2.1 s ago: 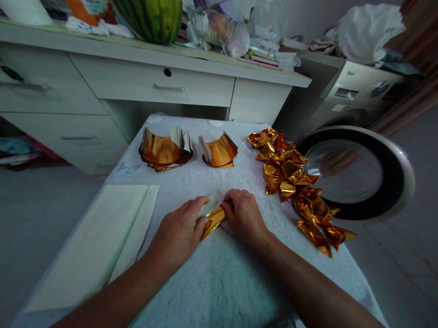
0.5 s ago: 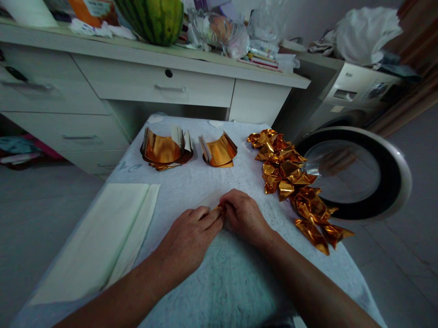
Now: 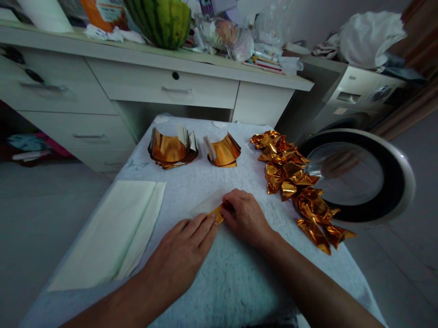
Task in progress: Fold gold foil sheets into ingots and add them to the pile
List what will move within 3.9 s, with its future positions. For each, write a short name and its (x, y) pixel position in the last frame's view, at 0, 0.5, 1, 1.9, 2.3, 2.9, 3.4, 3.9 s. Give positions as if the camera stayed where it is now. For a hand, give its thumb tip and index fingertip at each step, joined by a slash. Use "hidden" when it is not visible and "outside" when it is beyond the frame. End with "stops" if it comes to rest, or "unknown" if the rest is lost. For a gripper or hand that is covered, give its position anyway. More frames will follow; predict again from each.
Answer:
gold foil sheet with white backing: (216, 211) (213, 213) (214, 214) (221, 207) (216, 209) (222, 215) (220, 208) (214, 202)
left hand: (194, 241)/(217, 227) (186, 249)/(207, 238) (190, 248)/(206, 239) (210, 235)/(214, 225) (204, 225)/(208, 227) (206, 213)/(209, 214) (202, 206)/(203, 203) (201, 205)/(208, 201)
right hand: (225, 210)/(223, 206) (209, 223)/(221, 201) (226, 213)/(226, 195) (245, 201)/(242, 192) (232, 217)/(225, 210) (235, 202)/(236, 201) (236, 199)/(236, 199) (235, 207)/(229, 209)

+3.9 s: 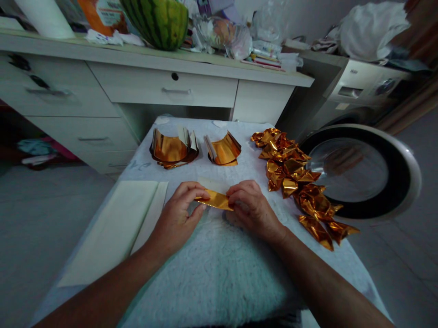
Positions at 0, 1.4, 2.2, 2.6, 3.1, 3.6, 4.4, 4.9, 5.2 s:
gold foil sheet with white backing: (216, 200) (214, 204) (215, 204) (215, 205) (216, 206) (214, 208) stops
left hand: (202, 203)/(210, 199) (213, 216)/(214, 221) (212, 214)/(213, 220) (211, 213)/(213, 219) (211, 214)/(217, 213) (213, 214)/(222, 212) (210, 214)/(221, 211) (206, 216)/(221, 211) (204, 218)/(222, 211)
right hand: (236, 205)/(230, 207) (226, 214)/(227, 216) (225, 211)/(227, 213) (224, 210)/(228, 214) (225, 210)/(227, 211) (222, 210)/(226, 207) (231, 211)/(226, 189) (240, 210)/(231, 188) (223, 209)/(228, 191)

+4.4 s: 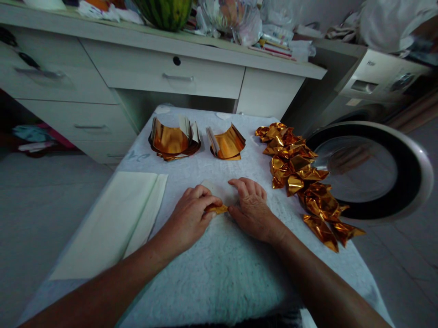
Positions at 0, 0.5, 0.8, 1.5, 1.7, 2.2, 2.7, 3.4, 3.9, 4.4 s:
gold foil sheet with white backing: (218, 207) (219, 207) (215, 207) (211, 200) (211, 200) (213, 193) (218, 188) (228, 198) (226, 205) (225, 208)
left hand: (211, 209)/(222, 207) (207, 212)/(222, 207) (204, 213)/(223, 206) (201, 193)/(201, 179) (202, 199)/(202, 177) (204, 192)/(201, 171) (211, 194)/(208, 182) (213, 211)/(222, 211) (218, 224)/(231, 224) (222, 227)/(228, 230)
right hand: (233, 207)/(228, 184) (242, 206)/(233, 183) (225, 205)/(230, 186) (234, 208)/(230, 187) (232, 208)/(230, 187) (233, 200)/(244, 170) (233, 195)/(231, 195) (236, 190)/(243, 184) (234, 199)/(230, 200) (237, 207)/(227, 211)

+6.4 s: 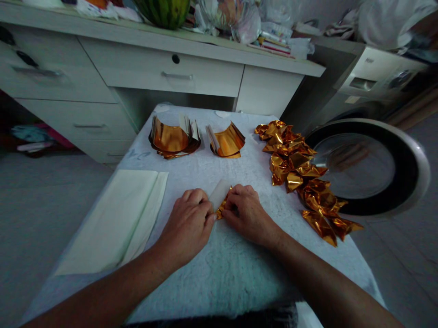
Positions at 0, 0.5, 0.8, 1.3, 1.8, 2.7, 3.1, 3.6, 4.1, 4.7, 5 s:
gold foil sheet with white backing: (220, 200) (220, 200) (220, 200) (220, 202) (221, 203) (224, 201) (226, 199) (224, 201) (221, 189) (219, 189) (216, 191)
left hand: (212, 214)/(211, 221) (212, 214)/(211, 221) (210, 214)/(211, 221) (209, 215)/(222, 211) (210, 216)/(222, 210) (213, 215)/(223, 210) (221, 212)/(222, 213) (218, 211)/(219, 184) (213, 193)/(198, 165) (206, 187)/(205, 191) (202, 183)/(190, 176)
right hand: (227, 210)/(229, 215) (226, 210)/(229, 215) (226, 211)/(229, 215) (228, 208)/(227, 207) (225, 212)/(224, 200) (242, 214)/(230, 200) (239, 188)/(236, 185) (233, 195)/(233, 190) (232, 193)/(236, 187) (232, 193)/(231, 189) (231, 198)/(235, 191)

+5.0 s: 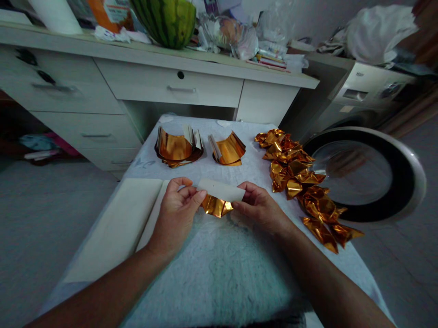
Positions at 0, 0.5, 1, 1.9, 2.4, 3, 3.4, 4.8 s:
gold foil sheet with white backing: (219, 199) (222, 191) (219, 195) (215, 206) stops
left hand: (205, 191)/(194, 184) (214, 197)/(213, 186) (212, 198)/(212, 181) (209, 205)/(222, 197) (211, 213)/(222, 202) (208, 215)/(213, 218) (210, 219)/(212, 221) (212, 221)/(214, 219)
right hand: (233, 205)/(237, 198) (231, 199)/(238, 187) (237, 209)/(237, 190) (222, 226)/(217, 231) (222, 217)/(223, 220) (218, 213)/(221, 217) (219, 212)/(220, 215) (223, 213)/(224, 215)

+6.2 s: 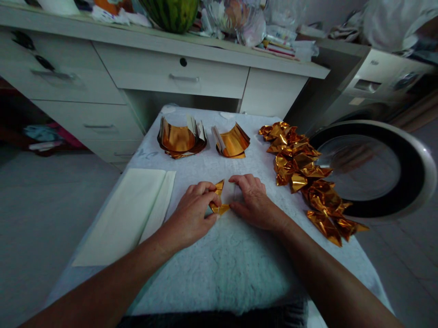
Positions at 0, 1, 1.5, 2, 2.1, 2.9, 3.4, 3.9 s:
left hand: (214, 213)/(219, 208) (215, 208)/(214, 194) (213, 200)/(212, 196) (202, 186)/(209, 186) (202, 186)/(211, 186) (206, 194)/(215, 191) (207, 195)/(217, 183) (209, 198)/(222, 190)
right hand: (234, 202)/(229, 183) (232, 192)/(226, 189) (235, 185)/(234, 188) (233, 196)/(230, 195) (232, 199)/(230, 197) (228, 206)/(225, 209) (228, 218)/(222, 210) (228, 220)/(223, 213)

